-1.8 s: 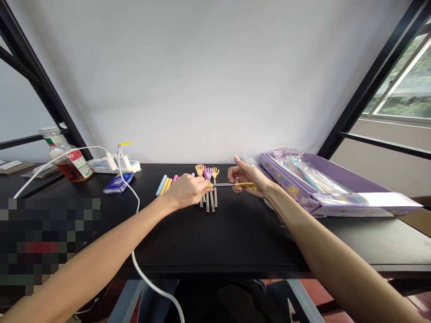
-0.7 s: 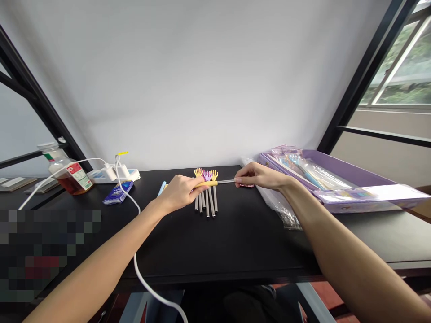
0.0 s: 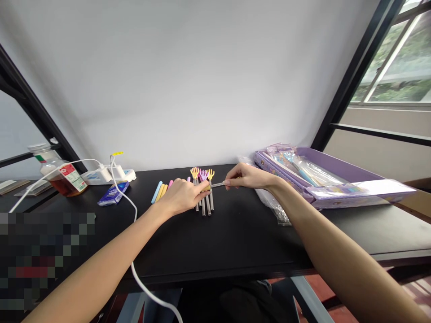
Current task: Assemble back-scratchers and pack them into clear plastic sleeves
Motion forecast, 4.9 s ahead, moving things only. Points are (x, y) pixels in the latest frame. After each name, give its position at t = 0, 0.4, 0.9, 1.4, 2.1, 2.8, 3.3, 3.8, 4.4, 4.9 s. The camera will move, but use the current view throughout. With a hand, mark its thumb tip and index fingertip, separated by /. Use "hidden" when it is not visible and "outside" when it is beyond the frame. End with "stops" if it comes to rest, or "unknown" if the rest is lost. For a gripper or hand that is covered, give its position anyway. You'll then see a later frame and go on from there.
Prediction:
yellow back-scratcher with handle: (218, 185) (235, 157) (225, 175) (213, 170) (212, 170) (215, 157) (232, 179) (241, 177) stops
clear plastic sleeve: (269, 199) (269, 199) (269, 199) (268, 181) (223, 180) (209, 178) (192, 175) stops
left hand: (207, 189)/(203, 190) (223, 169)/(223, 170) (216, 182)/(218, 180) (217, 169)/(219, 179) (217, 165)/(220, 171) (211, 170)/(203, 163) (207, 169)/(205, 164) (204, 171)/(206, 163) stops
right hand: (223, 184)/(228, 189) (261, 153)/(259, 153) (269, 182)/(264, 177) (256, 162)/(262, 156) (214, 183)/(216, 184) (224, 164)/(222, 168) (244, 181)/(243, 183) (249, 178)/(252, 180) (247, 177)/(249, 178) (246, 178)/(248, 181)

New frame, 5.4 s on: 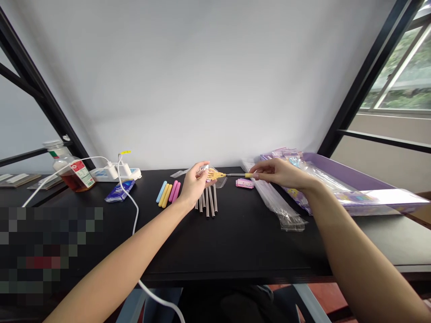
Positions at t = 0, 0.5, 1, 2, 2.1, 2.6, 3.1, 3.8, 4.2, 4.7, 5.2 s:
yellow back-scratcher with handle: (241, 175) (240, 172) (223, 172) (213, 167) (217, 168) (217, 169) (203, 162) (219, 157) (232, 177) (229, 173) (232, 175)
clear plastic sleeve: (200, 175) (199, 175) (206, 169) (198, 162) (202, 164) (209, 167) (195, 159) (215, 157) (228, 180) stops
left hand: (209, 170)/(211, 164) (211, 168)/(210, 163) (223, 175)/(218, 157) unknown
right hand: (250, 176)/(250, 178) (249, 174)/(251, 177) (232, 177)/(237, 177) (232, 172)/(235, 167) (236, 167)/(240, 166) (250, 155)/(256, 163) (251, 153)/(254, 158) (247, 159)/(248, 171) (256, 159)/(257, 165) (256, 154)/(256, 156) (256, 155)/(257, 168)

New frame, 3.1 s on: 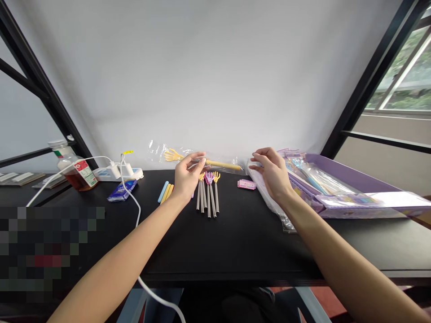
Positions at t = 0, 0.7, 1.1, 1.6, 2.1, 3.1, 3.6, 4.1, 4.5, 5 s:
yellow back-scratcher with handle: (205, 162) (221, 157) (233, 178) (230, 174) (234, 176) (238, 191) stops
clear plastic sleeve: (197, 159) (217, 157) (230, 181) (228, 176) (231, 178) (233, 192) stops
left hand: (210, 159)/(206, 155) (203, 153)/(179, 139) (216, 188)/(216, 184) (218, 186)/(207, 190) (217, 185)/(212, 191) (216, 194)/(216, 199) (219, 196)/(216, 203) (219, 191)/(213, 196) (221, 193)/(214, 199) (222, 194)/(212, 201)
right hand: (253, 154)/(256, 159) (250, 160)/(250, 172) (258, 161)/(259, 166) (258, 155)/(259, 157) (258, 156)/(259, 169) (279, 144)/(248, 171) (279, 144)/(250, 174) stops

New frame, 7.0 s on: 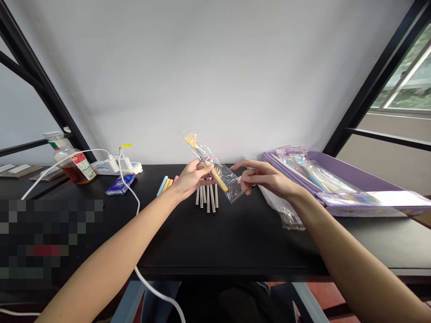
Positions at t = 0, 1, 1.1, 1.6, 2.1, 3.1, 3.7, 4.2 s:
yellow back-scratcher with handle: (208, 165) (211, 166) (212, 165) (214, 164) (232, 175) (245, 222) stops
clear plastic sleeve: (213, 166) (211, 160) (212, 161) (215, 160) (235, 168) (252, 226) stops
left hand: (215, 165)/(214, 161) (234, 193)/(211, 152) (233, 191)/(209, 152) (231, 196)/(218, 153) (238, 211)/(240, 189) (223, 183)/(223, 179) (226, 182)/(229, 170) (224, 177)/(230, 171)
right hand: (242, 178)/(230, 172) (231, 188)/(235, 184) (233, 189)/(235, 184) (241, 194)/(236, 185) (238, 169)/(242, 176) (236, 194)/(248, 194) (247, 183)/(243, 177) (247, 184)/(242, 176)

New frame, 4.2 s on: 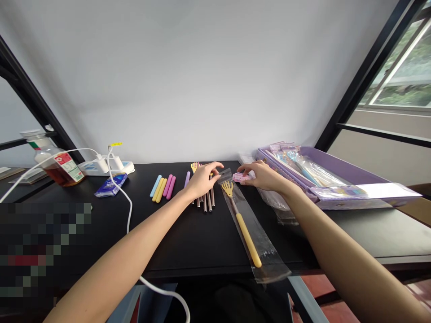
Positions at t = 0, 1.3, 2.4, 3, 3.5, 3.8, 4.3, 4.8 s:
yellow back-scratcher with handle: (240, 221) (242, 227) (242, 229) (242, 231) (248, 242) (256, 240) (243, 189) (266, 144)
clear plastic sleeve: (247, 223) (249, 230) (250, 232) (250, 235) (256, 246) (263, 245) (244, 188) (264, 141)
small pink label card: (240, 177) (229, 171) (224, 179) (226, 180) (220, 184) (220, 186) (205, 158) (244, 97)
left hand: (220, 175)/(225, 168) (227, 166)/(230, 169) (222, 162)/(226, 168) (231, 180)/(226, 180) (229, 190)/(227, 168) (230, 199)/(232, 171) (215, 164)/(208, 144) (223, 142)/(213, 134)
right hand: (242, 181)/(237, 173) (238, 169)/(232, 168) (231, 176)/(222, 177) (233, 173)/(235, 175) (230, 203)/(243, 191) (231, 203)/(242, 191) (230, 191)/(239, 194) (266, 152)/(265, 152)

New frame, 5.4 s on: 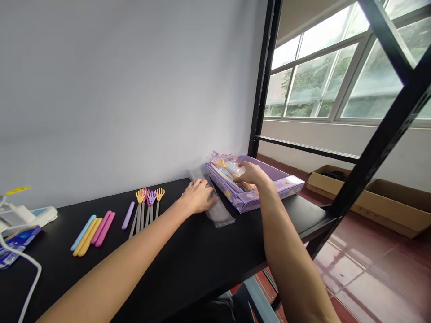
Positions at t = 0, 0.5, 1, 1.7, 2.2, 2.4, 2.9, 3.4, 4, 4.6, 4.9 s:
yellow back-scratcher with handle: (234, 176) (230, 178) (224, 182) stops
clear plastic sleeve: (234, 173) (230, 176) (225, 181) stops
small pink label card: (215, 157) (209, 159) (201, 162) stops
metal rod with yellow claw: (158, 205) (158, 205) (158, 205) (177, 197) (173, 195) (172, 195) (171, 195) (171, 194) (168, 183) (169, 185) (169, 186)
yellow handle grip: (85, 237) (85, 237) (85, 237) (85, 237) (85, 237) (85, 237) (75, 246) (79, 229) (78, 225) stops
left hand: (217, 197)/(215, 194) (160, 191)/(161, 194) (118, 206)/(115, 215) (105, 224)/(105, 222) (108, 226)/(106, 224) (109, 228)/(105, 229) (111, 229)/(104, 229) (111, 215)/(108, 218) (110, 215)/(106, 216) (112, 215)/(106, 218) (114, 212)/(107, 217)
right hand: (234, 180)/(237, 169) (193, 166)/(193, 168) (159, 214)/(158, 211) (177, 201)/(174, 191) (174, 200)/(170, 190) (173, 201)/(169, 191) (172, 201)/(168, 191) (172, 201)/(167, 189) (161, 191)/(163, 188) (163, 187)/(166, 189) (164, 184)/(168, 186)

